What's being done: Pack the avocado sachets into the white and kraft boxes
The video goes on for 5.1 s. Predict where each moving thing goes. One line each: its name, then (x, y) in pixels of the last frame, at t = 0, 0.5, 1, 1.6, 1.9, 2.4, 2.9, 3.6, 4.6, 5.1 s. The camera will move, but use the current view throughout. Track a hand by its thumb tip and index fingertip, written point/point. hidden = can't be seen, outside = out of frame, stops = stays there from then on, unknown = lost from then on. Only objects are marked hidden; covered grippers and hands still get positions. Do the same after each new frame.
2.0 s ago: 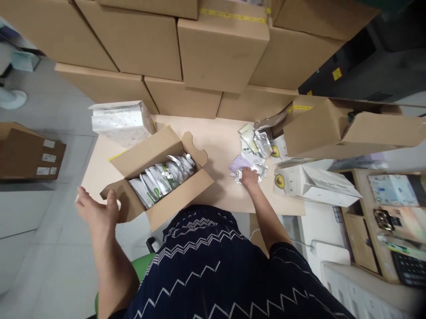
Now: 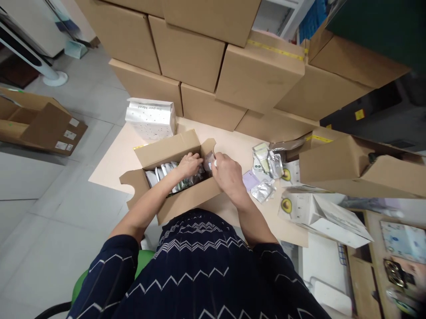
kraft box with yellow tape: (176, 176) (176, 176) (176, 176) (178, 178) (177, 177) (178, 176) (176, 169) (178, 173) (171, 175) (161, 177)
silver printed sachet: (209, 163) (198, 169) hidden hidden hidden hidden hidden hidden hidden hidden
left hand: (199, 166)/(202, 165) (194, 165)/(199, 165) (195, 167)/(202, 160) (130, 189)/(132, 186) (150, 184)/(149, 181) (154, 213)/(156, 187) (156, 182)/(143, 167) (154, 185)/(151, 173) (151, 174)/(145, 166) (177, 196)/(165, 174)
right hand: (214, 161)/(214, 160) (205, 166)/(202, 165) (201, 168)/(201, 166) (219, 153)/(217, 155) (201, 163)/(202, 161) (220, 178)/(206, 166) (202, 165)/(205, 155) (202, 166)/(199, 151) (195, 174)/(193, 163) (187, 139)/(188, 132)

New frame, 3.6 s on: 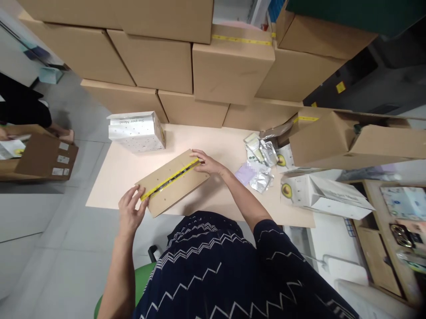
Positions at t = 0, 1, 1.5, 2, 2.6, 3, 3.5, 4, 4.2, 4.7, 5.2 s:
kraft box with yellow tape: (172, 183) (166, 186) (156, 190) (158, 193) (157, 192) (148, 184) (142, 143) stops
white patterned box: (136, 132) (136, 132) (136, 132) (135, 132) (159, 138) (206, 154) (211, 170) (209, 167) (207, 168) (206, 175) (208, 179)
left hand: (150, 199)/(144, 188) (145, 189)/(138, 181) (176, 205)/(159, 186) (173, 209)/(163, 187) (173, 207)/(161, 187) (159, 200)/(154, 180) (154, 152)/(145, 135) (184, 168)/(187, 164) (182, 164)/(187, 162) (182, 170)/(184, 173) (176, 167)/(184, 178)
right hand: (195, 171)/(189, 157) (189, 180)/(185, 169) (174, 148)/(174, 140) (146, 145)/(135, 123) (166, 151)/(161, 133) (211, 169)/(211, 152) (217, 186)/(213, 169) (207, 180)/(217, 169) (210, 182)/(217, 170) (216, 187)/(215, 179) (246, 169)/(236, 174)

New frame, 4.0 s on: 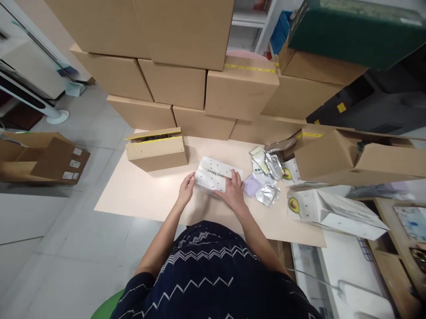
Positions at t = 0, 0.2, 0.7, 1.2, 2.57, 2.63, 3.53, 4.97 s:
white patterned box: (217, 177) (216, 178) (215, 184) (217, 188) (218, 191) (218, 187) (224, 177) (265, 153)
left hand: (194, 177)/(196, 174) (192, 172)/(196, 171) (192, 178)/(193, 181) (187, 175)/(194, 187) (201, 192)/(200, 181) (194, 188)/(190, 179) (182, 162)/(188, 161) (245, 127)/(245, 124)
right hand: (215, 190)/(224, 179) (217, 192)/(224, 180) (224, 196)/(223, 189) (255, 180)/(245, 185) (238, 191)/(236, 178) (250, 191)/(250, 177) (237, 180)/(234, 184) unknown

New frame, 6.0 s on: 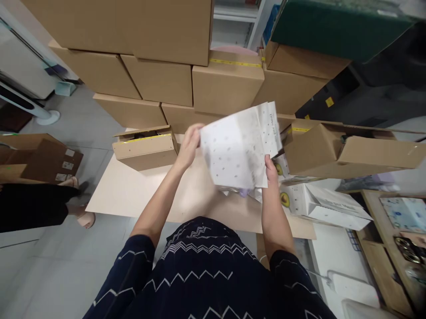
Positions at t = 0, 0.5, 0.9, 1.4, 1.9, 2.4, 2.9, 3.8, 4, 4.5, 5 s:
white patterned box: (237, 149) (158, 193) (163, 194) (163, 196) (163, 194) (164, 197) (166, 191) (166, 190) (166, 189) (164, 188) (165, 186)
right hand: (265, 154)/(258, 153) (182, 203)/(173, 207) (186, 200)/(176, 202) (192, 196)/(178, 197) (175, 182)/(165, 173) (176, 171)/(171, 172) (171, 175)/(168, 164) (208, 177)/(207, 180) (220, 192)/(225, 179) (223, 191)/(224, 179) (230, 193)/(224, 183)

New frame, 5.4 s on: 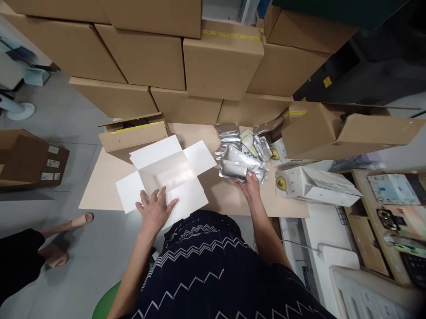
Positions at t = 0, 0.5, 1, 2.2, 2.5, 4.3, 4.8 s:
white patterned box: (166, 180) (166, 178) (167, 184) (167, 180) (169, 181) (179, 181) (178, 179)
small bunch of silver foil sachets: (240, 165) (227, 149) (117, 186) (137, 190) (142, 187) hidden hidden
silver foil sachet: hidden hidden hidden hidden hidden (181, 162) (169, 179)
left hand: (175, 199)/(164, 187) (168, 193)/(163, 184) (156, 189)/(153, 186) (150, 190)/(153, 177) (153, 189)/(155, 179) (164, 192)/(162, 182) (164, 191)/(159, 180)
right hand: (245, 170)/(246, 169) (249, 165)/(249, 163) (187, 169)/(186, 171) (152, 187)/(150, 189) (158, 186)/(156, 184) (192, 166)/(195, 168) (168, 177)/(175, 181)

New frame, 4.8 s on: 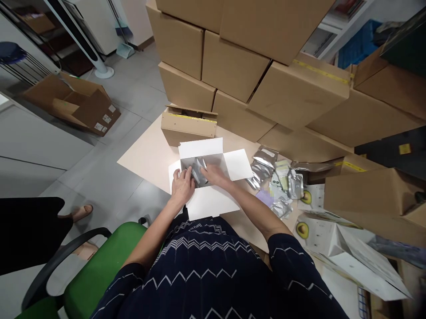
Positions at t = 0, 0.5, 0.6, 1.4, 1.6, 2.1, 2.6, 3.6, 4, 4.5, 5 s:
silver foil sachet: hidden hidden hidden hidden (266, 161) (264, 159) (264, 160) (202, 176) hidden hidden hidden
silver foil sachet: hidden hidden hidden hidden hidden hidden hidden (269, 158) (265, 158) (278, 144) (202, 175)
left hand: (192, 179)/(190, 167) (192, 182)/(201, 172) (192, 181)/(201, 173) (192, 181)/(200, 174) (192, 181)/(200, 174) (191, 181)/(199, 174) (191, 181)/(200, 174) (192, 181)/(201, 172) (191, 182)/(201, 172) (190, 183)/(203, 175) (190, 183)/(204, 170)

